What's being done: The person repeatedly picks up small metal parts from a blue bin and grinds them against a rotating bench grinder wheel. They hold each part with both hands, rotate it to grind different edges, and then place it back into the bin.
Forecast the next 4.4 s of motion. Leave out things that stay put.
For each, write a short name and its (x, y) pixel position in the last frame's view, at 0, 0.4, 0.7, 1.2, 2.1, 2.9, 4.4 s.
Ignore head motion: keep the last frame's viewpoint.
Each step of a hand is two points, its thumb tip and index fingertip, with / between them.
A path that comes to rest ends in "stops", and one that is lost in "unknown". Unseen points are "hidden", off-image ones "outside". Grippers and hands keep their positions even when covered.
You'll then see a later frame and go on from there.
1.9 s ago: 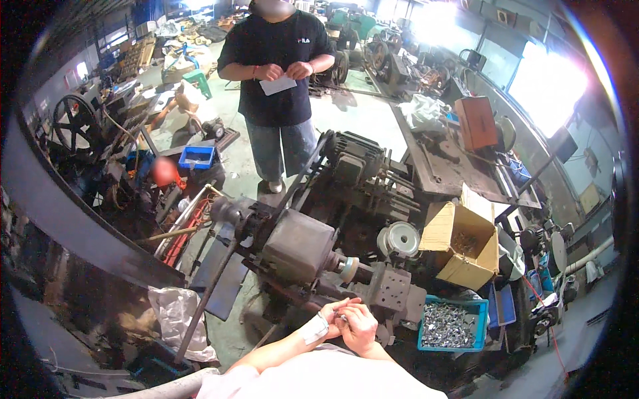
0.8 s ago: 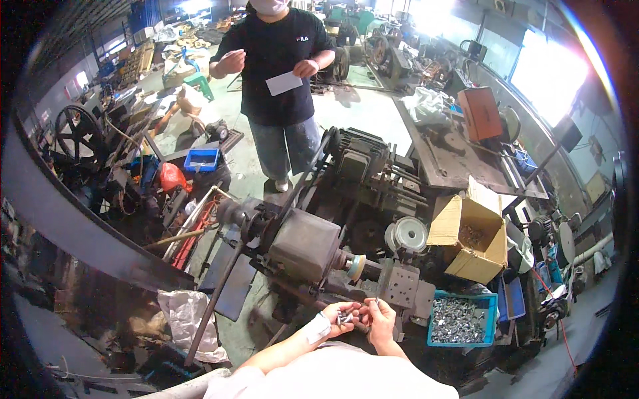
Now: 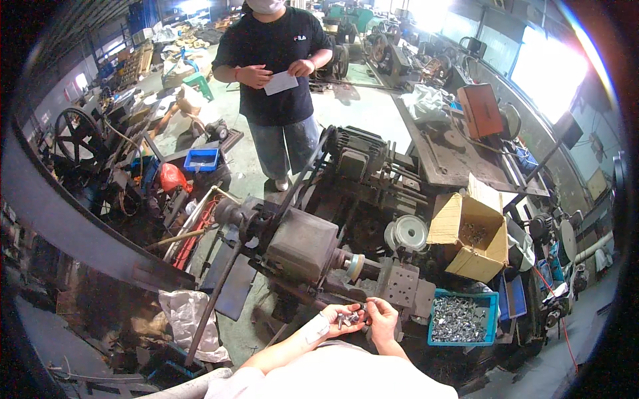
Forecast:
handful of small metal parts: (348, 318) (348, 320) (349, 322) (348, 318) (351, 312) hidden (344, 302)
small silver metal part: (365, 304) (361, 306) (365, 308) (362, 305) (360, 305) (354, 290) (356, 288)
left hand: (352, 305)/(358, 307) (353, 303)/(356, 312) (355, 308)/(360, 311) (351, 300)/(356, 313) (363, 310)/(362, 310) (356, 293)/(356, 298) (352, 290)/(350, 293)
right hand: (371, 303)/(368, 301) (370, 303)/(368, 302) (370, 302)/(367, 302) (370, 301)/(366, 301) (366, 301)/(363, 299) (361, 285)/(359, 287) (361, 283)/(359, 283)

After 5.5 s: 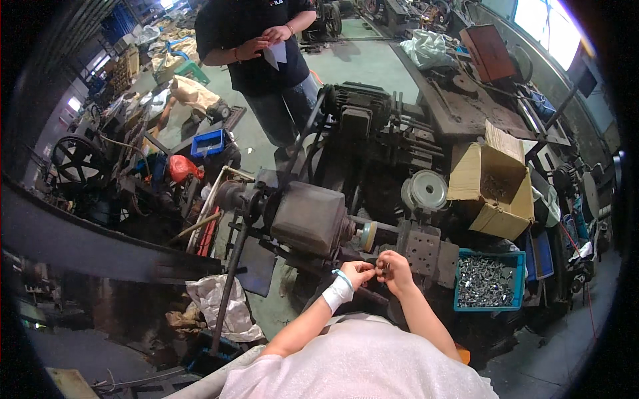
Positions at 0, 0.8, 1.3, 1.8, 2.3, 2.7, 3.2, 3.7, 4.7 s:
left hand: (375, 271)/(374, 270) (371, 272)/(371, 270) (372, 263)/(372, 265) (371, 256)/(371, 258) (367, 259)/(371, 265) (371, 261)/(370, 264) (370, 254)/(370, 258) (357, 253)/(368, 262) (371, 263)/(371, 268)
right hand: (380, 258)/(379, 260) (379, 260)/(377, 261) (377, 253)/(377, 254) (376, 245)/(376, 247) (378, 253)/(376, 250) (376, 252)/(376, 250) (375, 247)/(374, 246) (366, 266)/(365, 263) (375, 255)/(375, 255)

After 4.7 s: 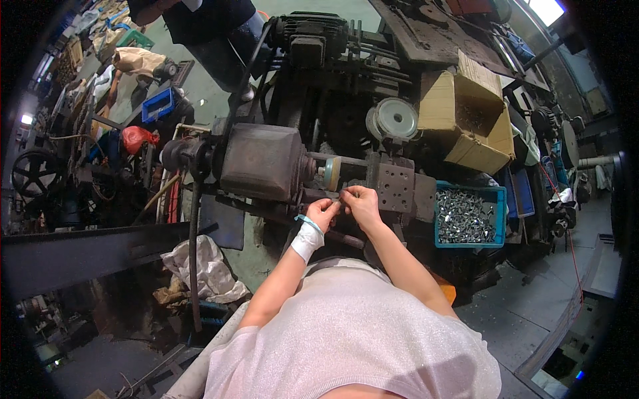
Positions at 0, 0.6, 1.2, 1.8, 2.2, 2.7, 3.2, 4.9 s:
small silver metal part: (338, 199) (336, 194) (338, 199) (336, 192) (353, 198) hidden hidden hidden
left hand: (339, 203)/(339, 209) (337, 194)/(339, 202) (333, 201)/(335, 207) (336, 194)/(335, 197) (321, 195)/(331, 202) (318, 193)/(335, 202) (328, 205)/(332, 205) (338, 202)/(338, 206)
right hand: (343, 193)/(342, 194) (342, 185)/(341, 186) (344, 197)/(342, 194) (342, 184)/(342, 184) (357, 189)/(353, 191) (331, 215)/(331, 209) (342, 205)/(342, 204) (346, 191)/(345, 191)

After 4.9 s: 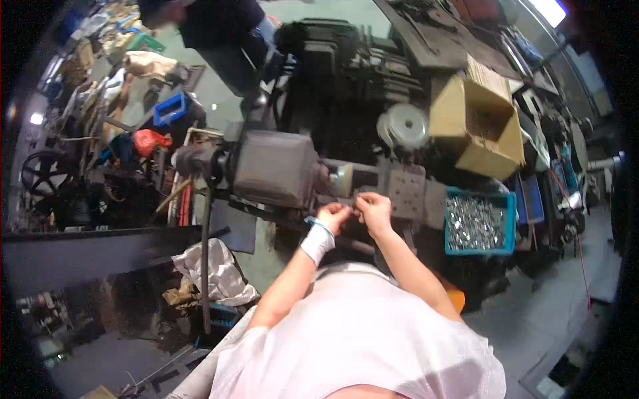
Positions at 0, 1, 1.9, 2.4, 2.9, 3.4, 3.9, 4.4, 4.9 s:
small silver metal part: hidden hidden hidden (352, 221) (351, 207) (345, 198) (351, 205) (346, 199) (357, 200)
left hand: (349, 208)/(349, 212) (349, 207)/(350, 212) (339, 206)/(352, 219) (349, 223)/(350, 221) (350, 210)/(352, 215) (346, 199)/(348, 203) (344, 206)/(349, 213) (347, 200)/(347, 204) (342, 206)/(343, 205)
right hand: (357, 198)/(356, 198) (363, 193)/(360, 193) (351, 222)/(351, 218) (354, 216)/(353, 212) (355, 200)/(354, 200) (353, 191)/(352, 191) (356, 202)/(354, 199) (353, 192)/(353, 192) (365, 193)/(362, 193)

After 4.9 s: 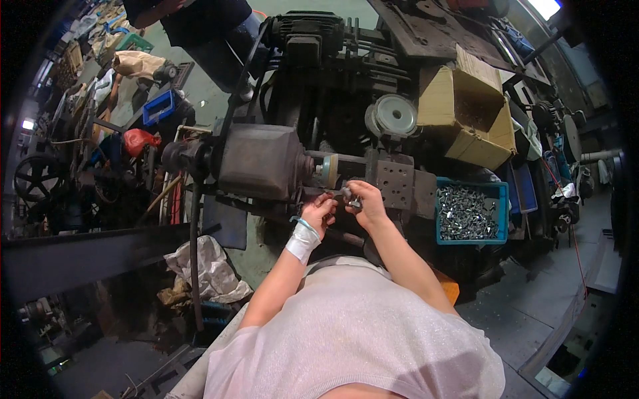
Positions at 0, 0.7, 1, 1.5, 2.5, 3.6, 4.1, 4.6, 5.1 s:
small silver metal part: hidden (334, 206) (333, 199) (334, 191) (336, 193) hidden hidden hidden hidden
small silver metal part: hidden hidden hidden hidden hidden (323, 217) (335, 199) (332, 191) (338, 196)
left hand: (330, 198)/(332, 197) (330, 206)/(333, 201) (335, 201)/(335, 200) (335, 193)/(337, 199) (335, 196)/(335, 200) (314, 201)/(321, 196) (333, 205)/(335, 203) (333, 194)/(334, 196) (330, 196)/(335, 200)
right hand: (353, 184)/(350, 184) (340, 207)/(340, 203) (341, 195)/(341, 195) (342, 184)/(342, 184) (342, 188)/(341, 187) (330, 221)/(332, 219) (343, 200)/(344, 199) (341, 186)/(342, 184) (345, 189)/(345, 186)

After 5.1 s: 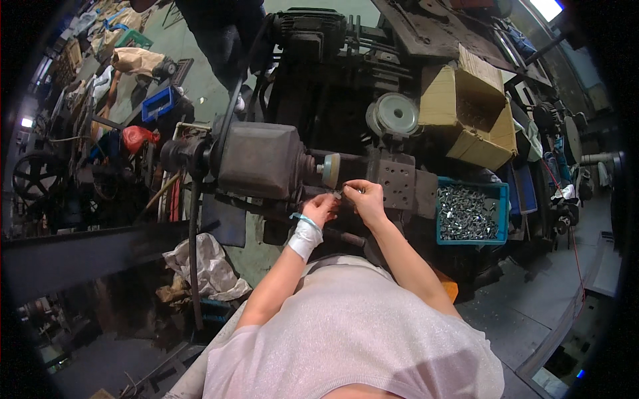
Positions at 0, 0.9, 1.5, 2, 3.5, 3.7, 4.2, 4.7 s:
left hand: (331, 195)/(335, 199) (335, 192)/(336, 194) (337, 205)/(335, 201) (338, 209)/(337, 204) (320, 223)/(322, 221) stops
right hand: (346, 188)/(346, 185) (342, 183)/(343, 182) (346, 201)/(346, 196) (350, 207)/(349, 200) (462, 214)/(476, 208) (462, 213)/(475, 208) (460, 215)/(472, 210) (461, 212)/(472, 214)

